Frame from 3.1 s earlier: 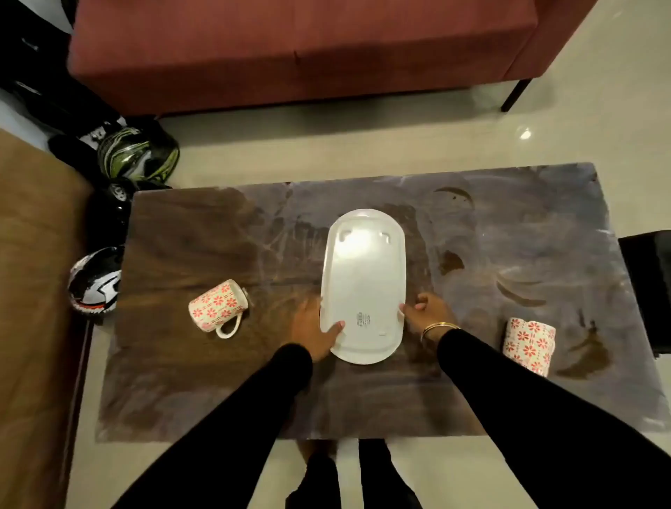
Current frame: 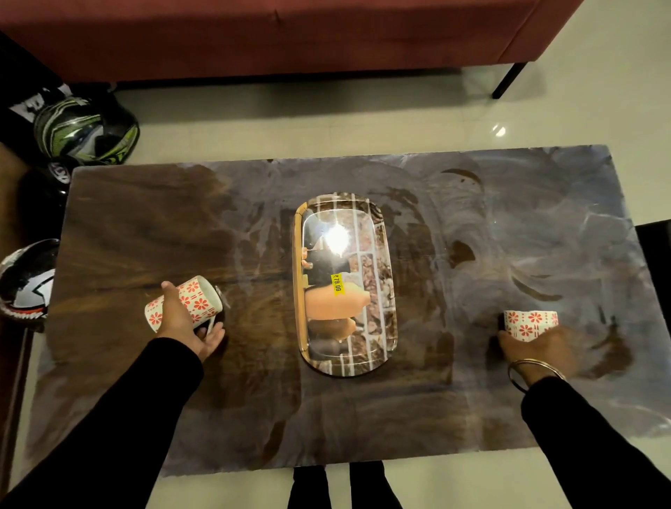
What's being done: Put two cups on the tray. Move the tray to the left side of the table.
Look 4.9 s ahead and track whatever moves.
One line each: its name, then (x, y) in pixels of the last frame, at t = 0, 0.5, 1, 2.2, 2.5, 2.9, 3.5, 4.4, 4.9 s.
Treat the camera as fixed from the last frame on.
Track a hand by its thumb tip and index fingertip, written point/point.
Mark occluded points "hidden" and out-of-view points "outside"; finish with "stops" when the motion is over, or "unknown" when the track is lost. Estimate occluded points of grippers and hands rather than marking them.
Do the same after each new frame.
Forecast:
oval printed serving tray: (345, 284) (345, 284) (345, 284) (345, 284) (345, 284) (345, 284) (347, 286) (230, 282) (130, 277)
white mug with red flowers: (183, 305) (181, 305) (179, 305) (228, 259) (301, 232) (337, 232) (86, 212) stops
white mug with red flowers: (530, 329) (532, 328) (468, 305) (353, 330) stops
right hand: (493, 334)/(539, 338) (497, 333)/(544, 335) (434, 318)/(474, 293) (363, 338)/(387, 293) (354, 254)/(368, 229) (340, 248)/(344, 208) (391, 278)/(394, 278) (269, 283)/(278, 286) (168, 275)/(174, 276)

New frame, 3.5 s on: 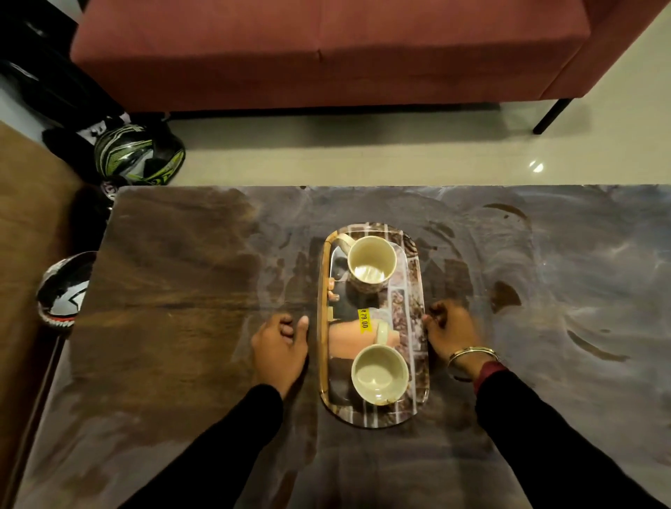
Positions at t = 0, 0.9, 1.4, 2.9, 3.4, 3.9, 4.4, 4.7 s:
oval printed serving tray: (373, 321) (253, 309) (158, 295) (148, 270) stops
left hand: (305, 316)/(296, 323) (198, 328)/(197, 326) (104, 311)/(104, 307) (82, 280)/(70, 266) (170, 265)/(126, 219) (539, 367)/(470, 250) outside outside
right hand: (423, 317)/(426, 318) (292, 313)/(300, 317) (191, 296)/(197, 298) (167, 291)/(196, 261) (256, 289)/(307, 235) (591, 374)/(655, 282) outside outside

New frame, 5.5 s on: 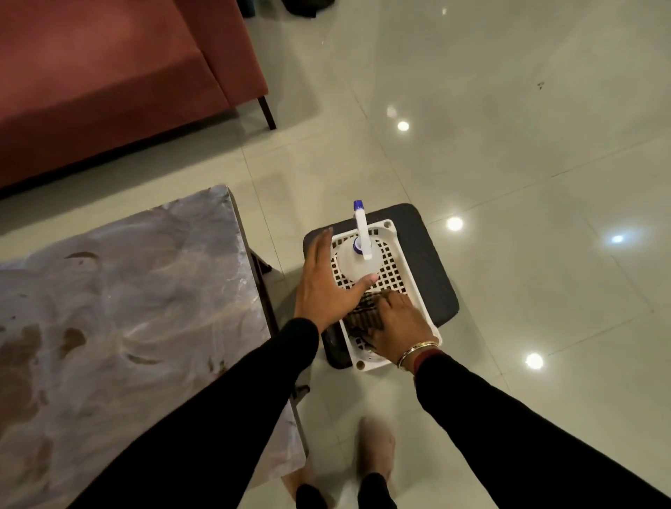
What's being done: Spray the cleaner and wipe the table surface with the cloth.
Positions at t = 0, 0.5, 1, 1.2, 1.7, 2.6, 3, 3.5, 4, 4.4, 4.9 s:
white spray bottle with blue nozzle: (359, 250) (354, 252) (260, 311) (205, 339) (127, 416) (118, 406) (116, 394) (121, 377) (140, 357) (80, 368) (80, 407)
checkered cleaning cloth: (367, 318) (366, 320) (365, 314) (341, 287) (219, 310) (223, 265) (148, 270) (161, 268) (198, 226) (171, 217) (159, 290)
left hand: (379, 276)/(331, 230) (370, 240)/(352, 212) (257, 283)/(243, 257) (197, 311)/(182, 287) (108, 376)/(107, 366) (119, 364)/(102, 355) (109, 364)/(106, 352) (115, 345)/(110, 334) (125, 340)/(124, 330) (65, 324)/(58, 328) (70, 376)/(60, 367)
right hand: (368, 330)/(374, 301) (365, 338)/(368, 305) (371, 328)/(369, 310) (337, 306)/(345, 287) (204, 307)/(210, 301) (206, 256)/(213, 234) (123, 285)/(126, 257) (145, 280)/(138, 250) (181, 239)/(176, 210) (150, 226)/(149, 197) (138, 304)/(124, 280)

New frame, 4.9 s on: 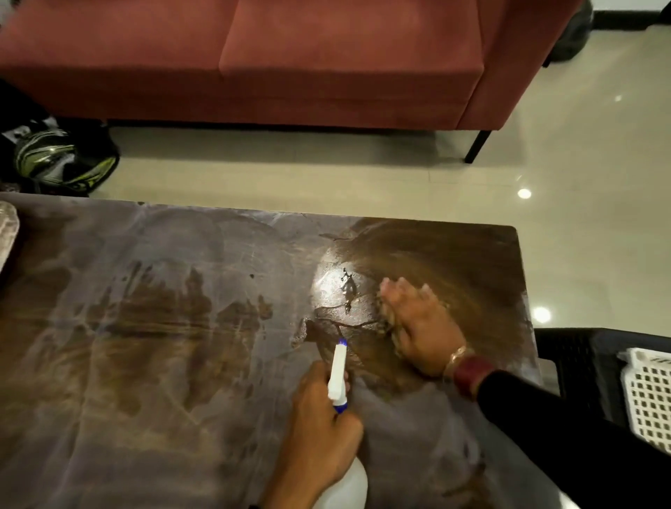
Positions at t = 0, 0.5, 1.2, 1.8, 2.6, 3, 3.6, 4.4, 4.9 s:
white spray bottle with blue nozzle: (340, 441) (317, 446) outside outside outside outside outside outside outside
checkered cleaning cloth: (403, 313) (310, 336) (411, 458) (403, 493) (507, 399) (494, 311) (509, 480) outside outside
left hand: (349, 401)/(348, 388) (328, 410)/(324, 394) outside outside outside outside outside outside outside
right hand: (395, 326)/(382, 289) (314, 360)/(291, 321) (399, 479)/(387, 419) outside/(369, 467) (502, 419)/(499, 365) (490, 319)/(493, 279) (510, 499)/(499, 433) outside outside

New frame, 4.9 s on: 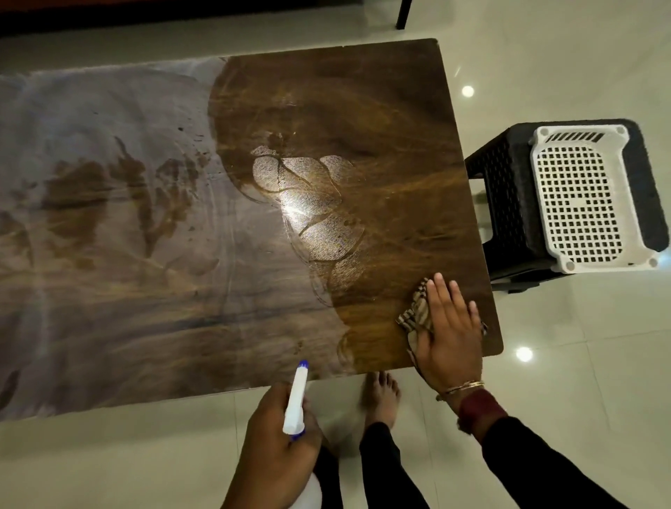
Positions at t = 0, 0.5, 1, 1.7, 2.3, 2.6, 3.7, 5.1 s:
white spray bottle with blue nozzle: (298, 446) (295, 445) (223, 440) (182, 378) (148, 334) (157, 283) (100, 230) (10, 349)
checkered cleaning cloth: (430, 318) (336, 323) (228, 330) (216, 282) (271, 185) (245, 249) (245, 72) (155, 204)
left hand: (309, 427)/(311, 409) (311, 411)/(306, 386) (238, 403)/(234, 377) (204, 334)/(206, 298) (174, 295)/(176, 269) (178, 249)/(171, 234) (118, 199)/(117, 181) (40, 321)/(40, 285)
right hand: (422, 330)/(429, 284) (329, 349)/(329, 301) (226, 344)/(223, 311) (220, 284)/(209, 248) (257, 192)/(266, 150) (220, 286)/(208, 257) (232, 77)/(245, 44) (161, 221)/(135, 183)

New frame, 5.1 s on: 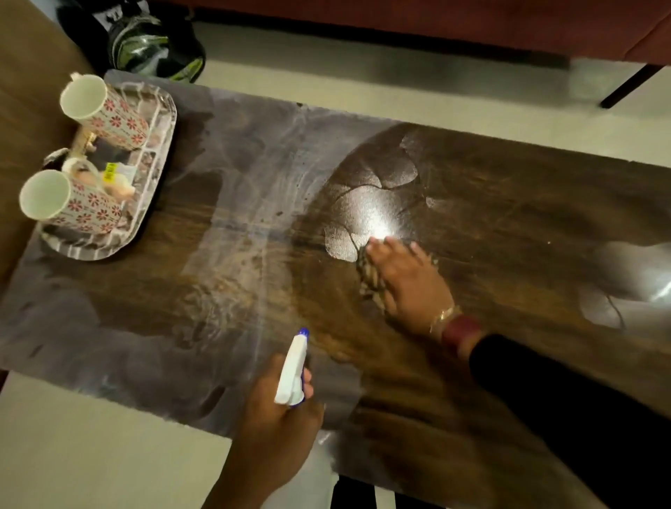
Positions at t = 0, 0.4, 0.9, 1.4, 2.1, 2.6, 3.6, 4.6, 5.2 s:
white spray bottle with blue nozzle: (294, 430) (281, 480) outside outside outside (116, 485) (115, 397) (198, 264) (195, 235)
checkered cleaning cloth: (384, 273) (307, 349) (384, 369) (447, 434) (264, 399) (219, 354) (228, 324) (386, 140) (292, 193)
left hand: (314, 402)/(321, 364) (306, 450)/(301, 420) (323, 505)/(324, 481) outside/(337, 500) (185, 469)/(184, 444) (155, 434)/(147, 405) (150, 361)/(144, 338) (222, 234)/(224, 215) (212, 205)/(213, 183)
right hand: (383, 291)/(372, 245) (302, 380)/(291, 331) (368, 385)/(379, 335) (439, 452)/(447, 394) (265, 423)/(243, 379) (191, 383)/(185, 336) (230, 347)/(212, 308) (379, 146)/(397, 117) (286, 207)/(282, 170)

